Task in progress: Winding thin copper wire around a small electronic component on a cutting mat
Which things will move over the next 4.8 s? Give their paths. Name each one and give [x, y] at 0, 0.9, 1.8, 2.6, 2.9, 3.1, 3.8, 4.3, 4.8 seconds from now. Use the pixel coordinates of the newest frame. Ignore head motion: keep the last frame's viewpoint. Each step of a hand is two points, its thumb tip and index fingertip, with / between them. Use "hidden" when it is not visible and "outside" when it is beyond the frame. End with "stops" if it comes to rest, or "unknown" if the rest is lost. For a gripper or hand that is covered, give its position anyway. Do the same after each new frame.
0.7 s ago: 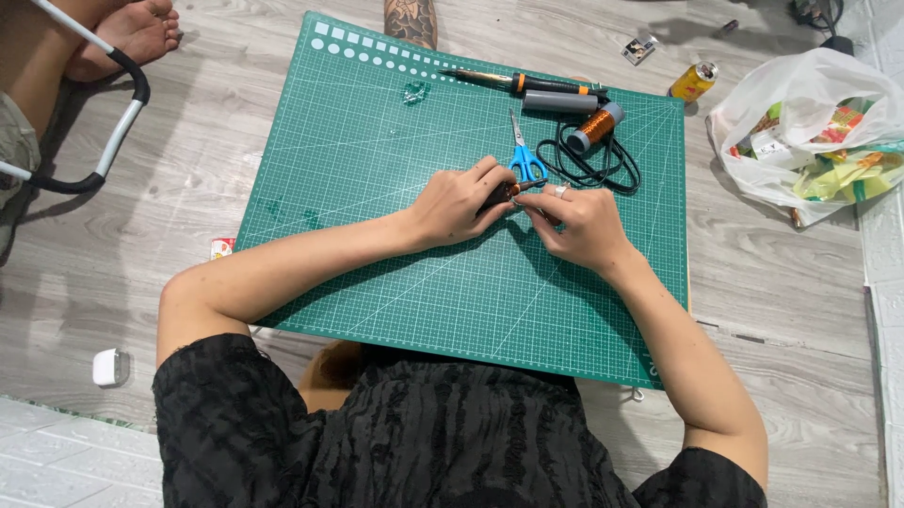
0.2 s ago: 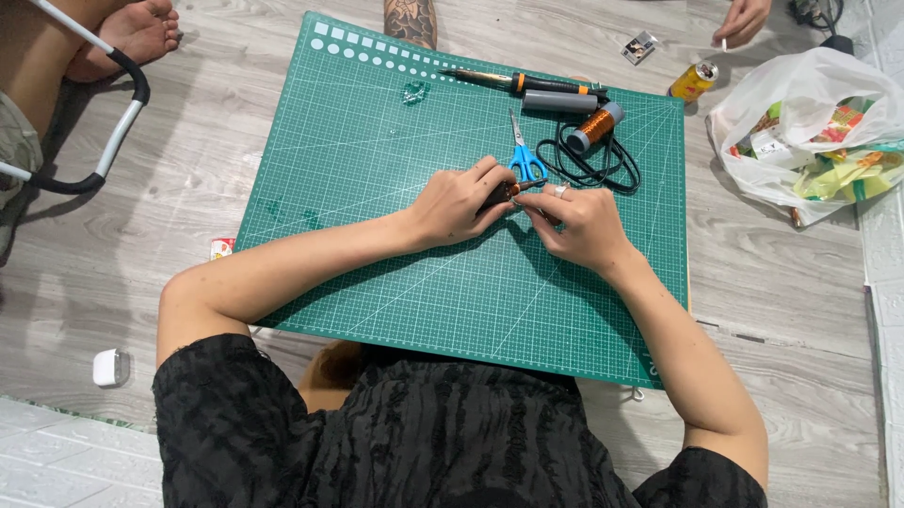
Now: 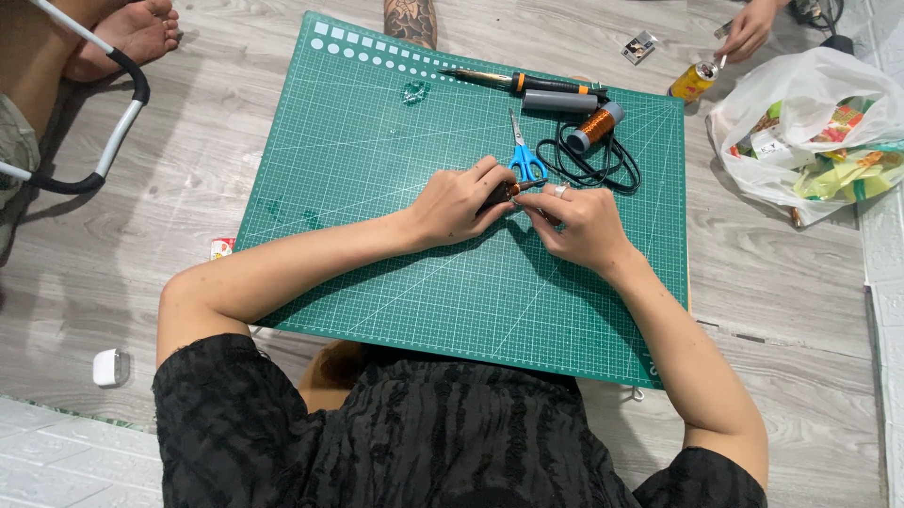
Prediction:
small dark-handled pointed tool with copper-colored collar: [513, 189] [513, 188] [513, 189] [513, 188] [514, 188] [513, 186] [521, 229] [516, 207] [510, 188]
left hand: [511, 202]/[511, 178] [511, 202]/[514, 178] [512, 200]/[514, 178] [512, 201]/[515, 178] [512, 202]/[515, 178] [511, 199]/[514, 178] [518, 243]/[526, 220] [516, 220]/[521, 183] [515, 197]/[516, 171]

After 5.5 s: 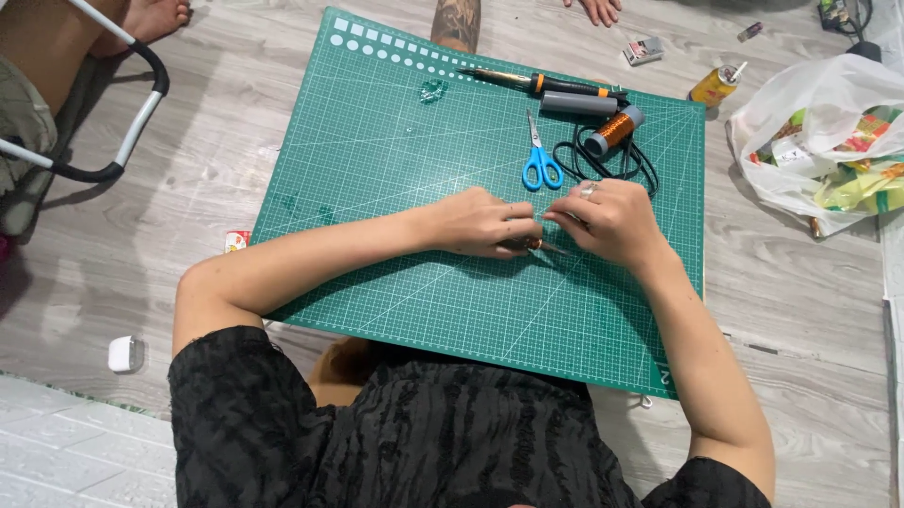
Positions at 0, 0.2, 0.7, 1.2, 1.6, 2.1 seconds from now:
small dark-handled pointed tool with copper-colored collar: [533, 243] [530, 229] [526, 202] [531, 195] [535, 239] [533, 244]
left hand: [528, 249]/[533, 230] [525, 241]/[532, 212] [528, 207]/[542, 190] [532, 208]/[529, 192] [528, 251]/[539, 238] [525, 246]/[529, 234]
right hand: [548, 206]/[558, 205] [545, 207]/[557, 209] [546, 211]/[548, 212] [545, 213]/[534, 210] [542, 217]/[540, 212] [549, 221]/[559, 219]

